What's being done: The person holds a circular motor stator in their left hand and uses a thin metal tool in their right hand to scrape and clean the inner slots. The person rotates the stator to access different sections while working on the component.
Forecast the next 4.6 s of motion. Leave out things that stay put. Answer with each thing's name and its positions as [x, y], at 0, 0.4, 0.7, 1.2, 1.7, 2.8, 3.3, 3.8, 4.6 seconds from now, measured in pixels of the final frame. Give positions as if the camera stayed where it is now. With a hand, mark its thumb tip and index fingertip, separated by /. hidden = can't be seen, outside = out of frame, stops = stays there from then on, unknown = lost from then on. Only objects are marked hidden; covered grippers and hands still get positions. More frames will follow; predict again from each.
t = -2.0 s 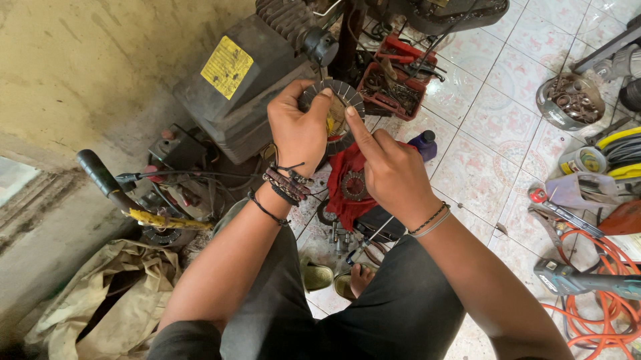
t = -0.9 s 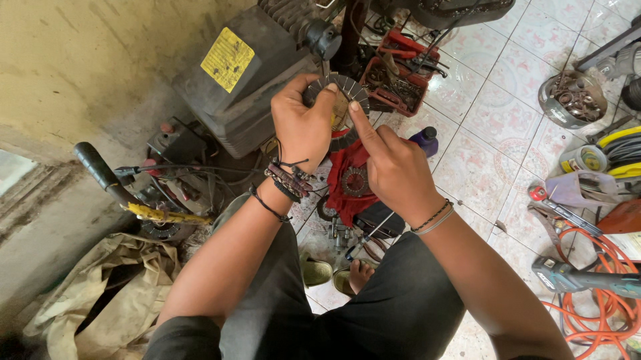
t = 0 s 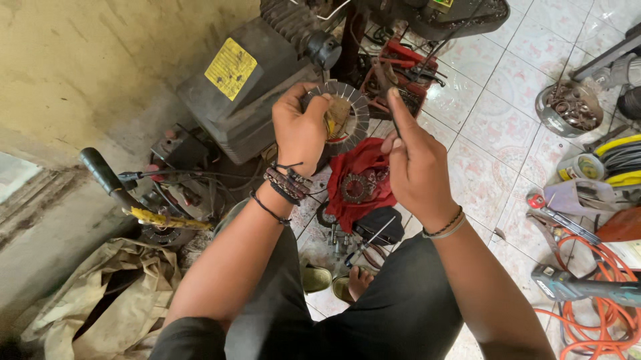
slotted metal stator ring: [335, 116] [334, 111] [324, 107] [327, 110] [324, 112] [332, 115] [338, 122] [330, 115] [331, 113]
thin metal scraping file: [391, 100] [377, 108] [370, 111] [357, 113] stops
left hand: [323, 100]/[330, 98] [312, 92]/[322, 90] [300, 85]/[313, 79] [305, 85]/[320, 86] [305, 84]/[318, 86] [313, 90]/[325, 94] [321, 91]/[336, 99] [310, 90]/[324, 96] [312, 89]/[327, 94]
right hand: [404, 138]/[393, 95] [386, 141]/[388, 93] [381, 141]/[366, 106] [384, 146]/[359, 112] [380, 150]/[353, 112] [379, 151]/[353, 112] [376, 149]/[351, 109] [382, 150]/[359, 112] [380, 151]/[352, 111]

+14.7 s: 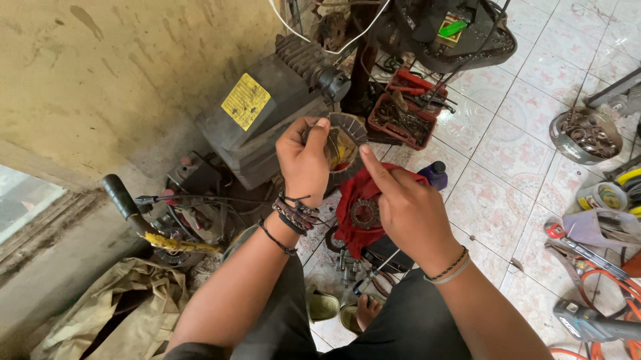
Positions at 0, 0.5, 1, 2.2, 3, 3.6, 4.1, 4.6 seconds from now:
slotted metal stator ring: [337, 147] [343, 140] [365, 140] [341, 143] [343, 146] [347, 151] [336, 145] [339, 147]
thin metal scraping file: [363, 150] [400, 132] [407, 127] [368, 146] stops
left hand: [321, 123]/[332, 133] [334, 123]/[348, 123] [356, 136]/[371, 130] [326, 121]/[335, 120] [328, 127]/[336, 128] [331, 131]/[342, 135] [321, 126]/[326, 123] [328, 125]/[335, 123]
right hand: [393, 188]/[363, 149] [416, 172]/[406, 130] [414, 172]/[414, 128] [398, 179]/[368, 145] stops

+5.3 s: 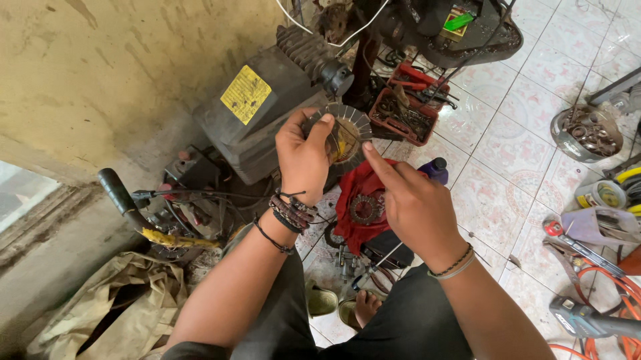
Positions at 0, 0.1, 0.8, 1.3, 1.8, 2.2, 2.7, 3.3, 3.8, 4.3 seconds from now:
slotted metal stator ring: [338, 138] [334, 137] [341, 141] [349, 146] [344, 144] [346, 144] [341, 141] [334, 140] [332, 137] [351, 142]
thin metal scraping file: [365, 146] [368, 147] [368, 142] [370, 143] [365, 142] [362, 141] [368, 142] [364, 133] [367, 139] [382, 141]
left hand: [325, 118]/[334, 119] [320, 117]/[328, 115] [328, 120]/[335, 118] [332, 124]/[342, 126] [330, 122]/[339, 123] [330, 123]/[338, 128] [327, 121]/[334, 126] [334, 116]/[330, 125] [307, 106]/[319, 123] [337, 118]/[348, 125]
right hand: [397, 181]/[365, 147] [398, 180]/[369, 145] [397, 176]/[368, 142] [398, 179]/[368, 143] [395, 179]/[365, 143] [392, 176]/[361, 144] [395, 176]/[367, 140] [389, 171]/[368, 132] [392, 173]/[368, 137] [402, 177]/[388, 134]

